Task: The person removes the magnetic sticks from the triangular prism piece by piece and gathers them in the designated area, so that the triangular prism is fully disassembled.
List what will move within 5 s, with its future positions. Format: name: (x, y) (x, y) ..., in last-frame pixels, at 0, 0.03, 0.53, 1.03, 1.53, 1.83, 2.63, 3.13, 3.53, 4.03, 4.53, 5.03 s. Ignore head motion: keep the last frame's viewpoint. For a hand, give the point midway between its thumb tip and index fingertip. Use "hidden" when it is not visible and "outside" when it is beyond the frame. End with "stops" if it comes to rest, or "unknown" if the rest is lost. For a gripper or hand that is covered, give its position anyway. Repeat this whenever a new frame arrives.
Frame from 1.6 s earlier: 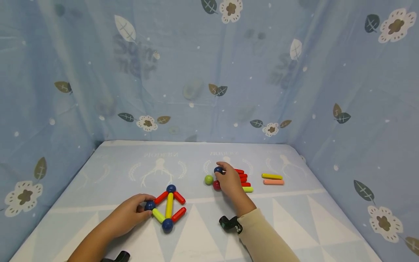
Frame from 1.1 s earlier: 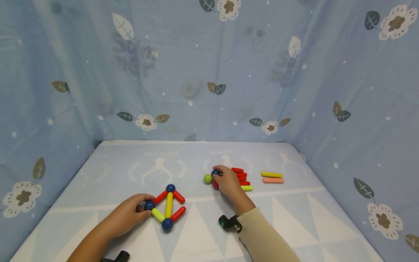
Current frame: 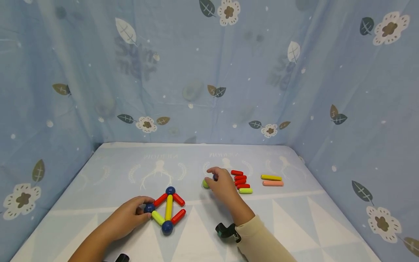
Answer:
short red magnetic stick: (178, 216) (178, 216) (178, 216) (181, 219) (180, 218) (181, 218) (197, 204) (221, 198) (240, 192) (249, 193) stops
right hand: (204, 175) (202, 176) (177, 213) (178, 222) (171, 226) (173, 226) (188, 208) (215, 200) (234, 194) (245, 194) (246, 195) (245, 190)

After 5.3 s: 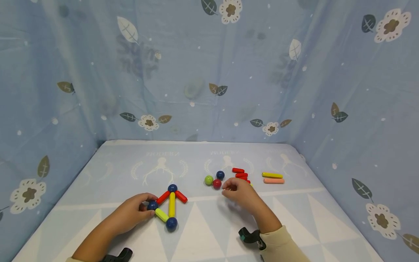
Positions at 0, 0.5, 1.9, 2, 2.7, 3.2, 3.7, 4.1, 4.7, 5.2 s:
short red magnetic stick: (181, 196) (181, 196) (188, 191) (189, 190) (220, 168) (239, 163) (239, 167) stops
right hand: (221, 191) (184, 197) (185, 192) (186, 192) (219, 168) (239, 161) (241, 165) (240, 165) (221, 163) (174, 203)

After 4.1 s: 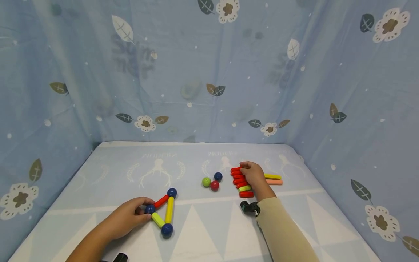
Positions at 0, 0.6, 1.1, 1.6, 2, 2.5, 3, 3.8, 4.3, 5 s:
long yellow magnetic stick: (170, 210) (170, 210) (170, 210) (169, 207) (172, 205) (176, 207) (185, 197) (187, 194) (226, 169) (276, 166)
right hand: (238, 166) (219, 165) (171, 206) (165, 229) (168, 230) (175, 221) (183, 199) (189, 193) (228, 168) (281, 164)

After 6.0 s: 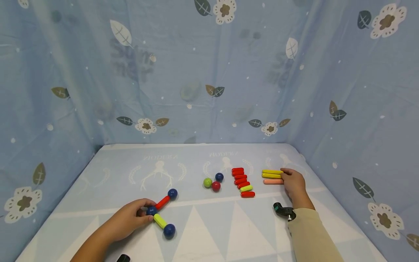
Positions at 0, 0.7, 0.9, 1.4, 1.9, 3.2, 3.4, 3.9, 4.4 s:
dark blue magnetic ball: (170, 231) (170, 231) (170, 231) (171, 229) (174, 226) (177, 219) (178, 221) (182, 216) (198, 198)
right hand: (281, 171) (282, 172) (284, 169) (241, 162) (181, 211) (173, 222) (173, 225) (176, 219) (193, 200)

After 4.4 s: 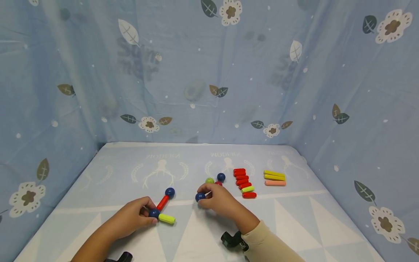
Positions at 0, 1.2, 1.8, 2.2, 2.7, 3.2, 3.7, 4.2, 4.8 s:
dark blue magnetic ball: (200, 197) (212, 194) stops
short lime magnetic stick: (167, 218) (167, 218) (167, 218) (167, 217) (167, 215) (167, 210) (167, 211) (170, 214) (185, 193)
right hand: (195, 199) (207, 196) (207, 191) (187, 205) (166, 218) (164, 213) (164, 212) (168, 215) (183, 193)

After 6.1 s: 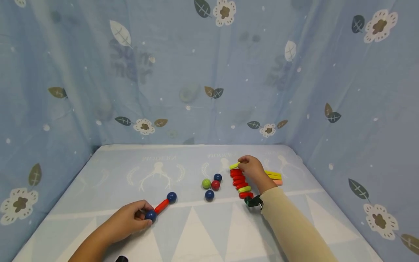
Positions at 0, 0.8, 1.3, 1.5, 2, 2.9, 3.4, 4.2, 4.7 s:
dark blue magnetic ball: (172, 197) (177, 206) (178, 207) (178, 207) (178, 211) (179, 215) (180, 217) (208, 173) (213, 169)
short red magnetic stick: (162, 207) (164, 212) (165, 211) (165, 211) (165, 213) (165, 216) (166, 219) (165, 217) (164, 216)
right hand: (237, 163) (240, 169) (224, 160) (211, 168) (178, 197) (171, 219) (173, 219) (203, 173) (209, 167)

